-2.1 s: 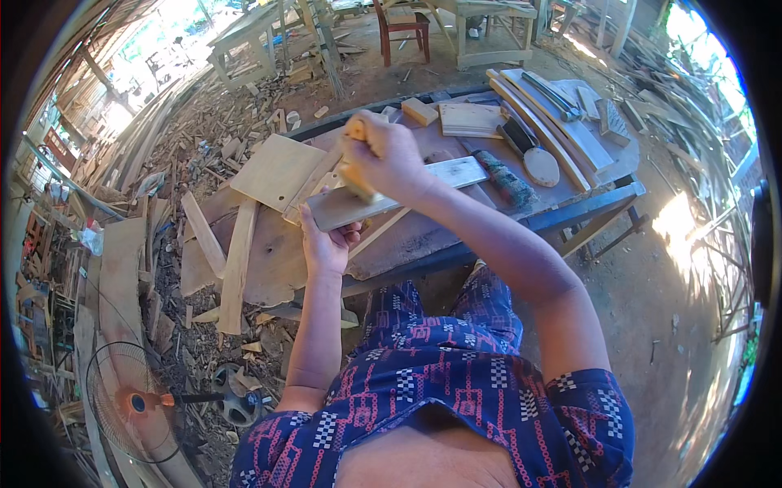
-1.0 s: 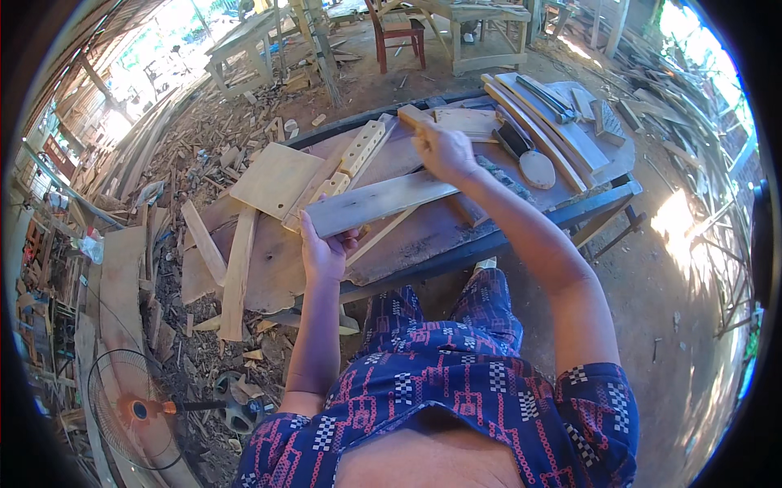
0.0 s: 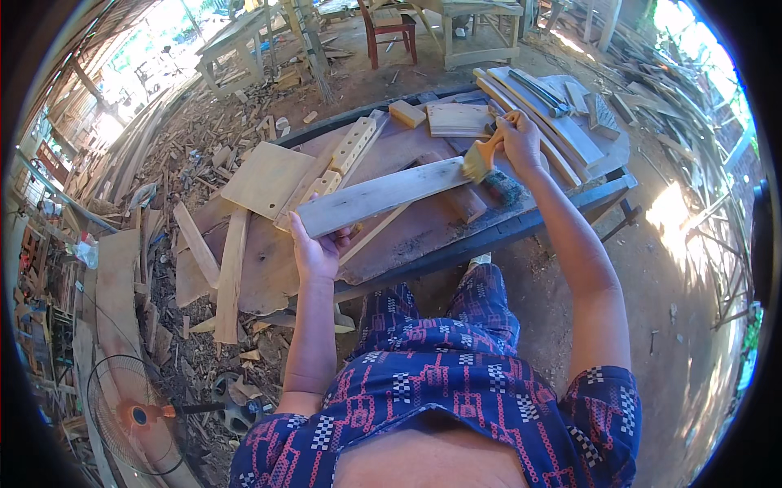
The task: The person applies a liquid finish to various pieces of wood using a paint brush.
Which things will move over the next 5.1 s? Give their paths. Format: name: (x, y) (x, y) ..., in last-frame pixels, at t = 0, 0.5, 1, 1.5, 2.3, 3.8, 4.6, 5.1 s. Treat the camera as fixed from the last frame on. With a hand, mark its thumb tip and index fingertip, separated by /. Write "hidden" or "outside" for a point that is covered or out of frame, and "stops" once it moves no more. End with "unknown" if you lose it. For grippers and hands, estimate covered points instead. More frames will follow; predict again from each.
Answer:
wooden-handled paint brush: (487, 149) (368, 167) (401, 158) (465, 143) (395, 176) (446, 118) (473, 159) (317, 197)
left hand: (289, 214)/(317, 195) (289, 216)/(316, 197) (290, 217)/(321, 199) (292, 213)/(318, 193) (290, 218)/(319, 199) (313, 225)/(313, 202) (291, 217)/(304, 216) (284, 226)/(303, 212)
right hand: (500, 120)/(501, 125) (361, 143)/(368, 137) (424, 120)/(428, 124) (461, 124)/(463, 120) (422, 134)/(424, 136) (491, 85)/(490, 89) (466, 123)/(474, 124) (317, 156)/(320, 154)

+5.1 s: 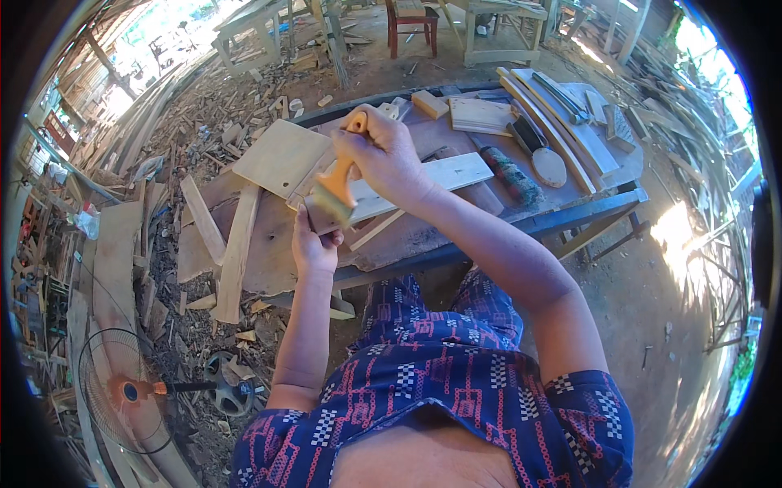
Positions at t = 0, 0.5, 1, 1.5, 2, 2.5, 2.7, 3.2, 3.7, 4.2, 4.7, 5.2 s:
wooden-handled paint brush: (338, 178) (440, 143) (475, 138) (329, 177) (439, 154) (480, 158) (413, 146) (384, 149) (500, 145) (354, 151) (368, 142) (504, 142)
long flat wooden plank: (401, 190) (397, 191) (398, 189) (401, 192) (398, 190) (397, 176) (394, 176) (402, 170) stops
left hand: (297, 206)/(317, 193) (299, 206)/(318, 193) (299, 206)/(317, 194) (301, 210)/(319, 198) (299, 209)/(318, 193) (300, 181)/(319, 171) (299, 177)/(319, 168) (306, 164)/(325, 161) (308, 167)/(326, 165) (311, 169)/(327, 168) (303, 171)/(323, 168) (305, 171)/(325, 166)
right hand: (343, 136)/(346, 134) (464, 107)/(468, 111) (471, 115)/(476, 113) (322, 146)/(328, 141) (466, 117)/(469, 119) (479, 121)/(486, 121) (404, 131)/(412, 131) (406, 110)/(407, 111) (501, 116)/(506, 116) (348, 119)/(353, 115) (387, 99)/(391, 100) (523, 111)/(525, 112)

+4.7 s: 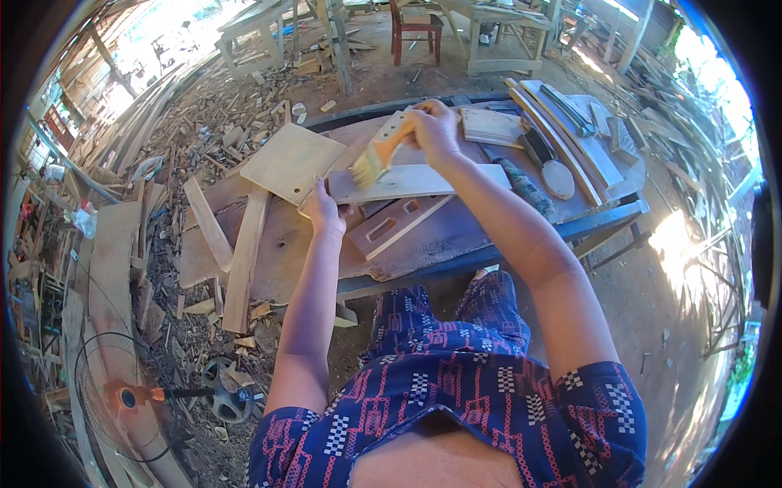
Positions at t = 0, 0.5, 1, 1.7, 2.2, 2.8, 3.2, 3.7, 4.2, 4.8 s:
wooden-handled paint brush: (384, 150) (515, 154) (428, 157) (429, 161) (521, 160) (365, 153) (380, 156) (519, 173) (512, 181) (509, 187)
long flat wooden plank: (418, 181) (421, 181) (417, 181) (420, 181) (422, 180) (420, 182) (420, 181) (424, 180) (408, 187) (483, 150)
left hand: (314, 177)/(334, 174) (316, 177)/(337, 173) (316, 178)/(335, 173) (316, 176)/(337, 174) (314, 178)/(336, 173) (315, 178)/(334, 175) (314, 177)/(334, 174) (329, 170)/(329, 174) (315, 213)/(317, 212) (278, 189)/(279, 192)
right hand: (405, 108)/(408, 109) (534, 124)/(536, 126) (412, 132)/(416, 129) (454, 123)/(455, 123) (532, 128)/(535, 127) (359, 118)/(364, 114) (405, 117)/(409, 117) (554, 159)/(554, 162) (552, 186)/(547, 187) (549, 188)/(545, 185)

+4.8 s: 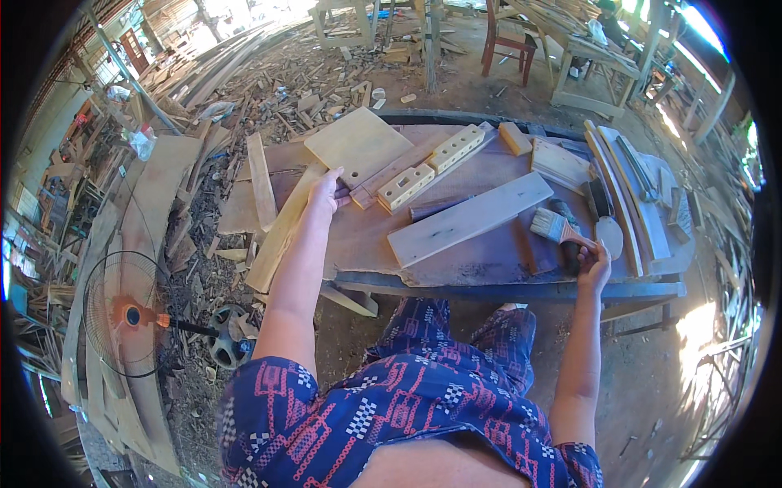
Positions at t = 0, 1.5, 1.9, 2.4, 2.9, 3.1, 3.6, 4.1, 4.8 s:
wooden-handled paint brush: (563, 231) (520, 212) (527, 199) (553, 178) (454, 191) (477, 181) (519, 143) (467, 208) (569, 177)
square wooden board with a hole: (359, 146) (489, 210) (489, 210) (489, 210) (493, 215) (489, 210) stops
left hand: (342, 166)/(342, 170) (445, 193)/(455, 199) (445, 194)/(457, 202) (444, 189)/(457, 199) (435, 185)/(453, 188) (438, 185)/(455, 193) (439, 183)/(455, 193) (436, 177)/(460, 190) (443, 183)/(452, 189)
right hand: (601, 244)/(598, 239) (581, 182)/(576, 189) (562, 162)/(563, 172) (559, 156)/(567, 156) (484, 144)/(486, 148) (513, 138)/(514, 145) (519, 128)/(525, 130) (481, 179)/(482, 180) (572, 157)/(578, 158)

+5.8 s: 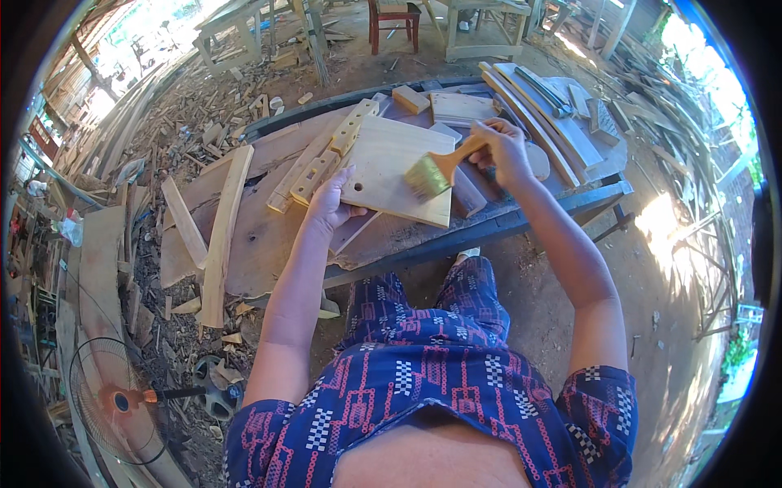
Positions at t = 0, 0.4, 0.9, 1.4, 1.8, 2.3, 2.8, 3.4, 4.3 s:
wooden-handled paint brush: (446, 163) (477, 128) (443, 206) (470, 157) (466, 132) (373, 166) (389, 101) (388, 171) (414, 140)
right hand: (475, 121)/(476, 130) (484, 111)/(487, 113) (451, 180)/(456, 180) (491, 115)/(491, 125) (467, 115)/(471, 113) (394, 111)/(395, 119) (387, 90)/(394, 91) (409, 122)/(410, 128) (412, 120)/(417, 116)

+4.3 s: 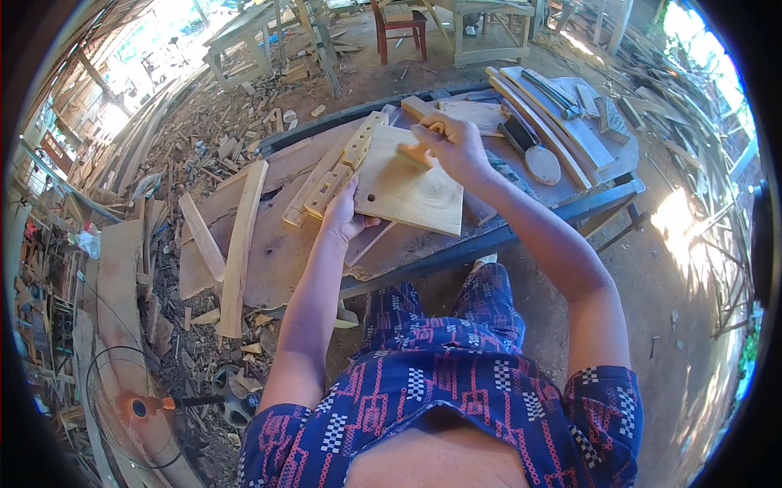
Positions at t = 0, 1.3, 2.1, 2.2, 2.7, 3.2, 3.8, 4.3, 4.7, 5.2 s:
wooden-handled paint brush: (419, 151) (369, 176) (484, 182) (473, 194) (482, 124) (381, 112) (489, 118) (379, 185) (447, 150) (426, 155)
left hand: (354, 176)/(370, 180) (348, 175)/(368, 179) (364, 180)/(371, 183) (366, 183)/(371, 185) (372, 187)/(374, 185) (374, 188)/(375, 184) (370, 183)/(376, 184) (358, 176)/(374, 181) stops
right hand: (416, 132)/(421, 127) (384, 142)/(385, 141) (513, 142)/(512, 146) (499, 145)/(498, 149) (486, 100)/(489, 104) (399, 81)/(403, 84) (496, 91)/(500, 94) (390, 146)/(394, 149) (462, 115)/(465, 120) (427, 137)/(433, 135)

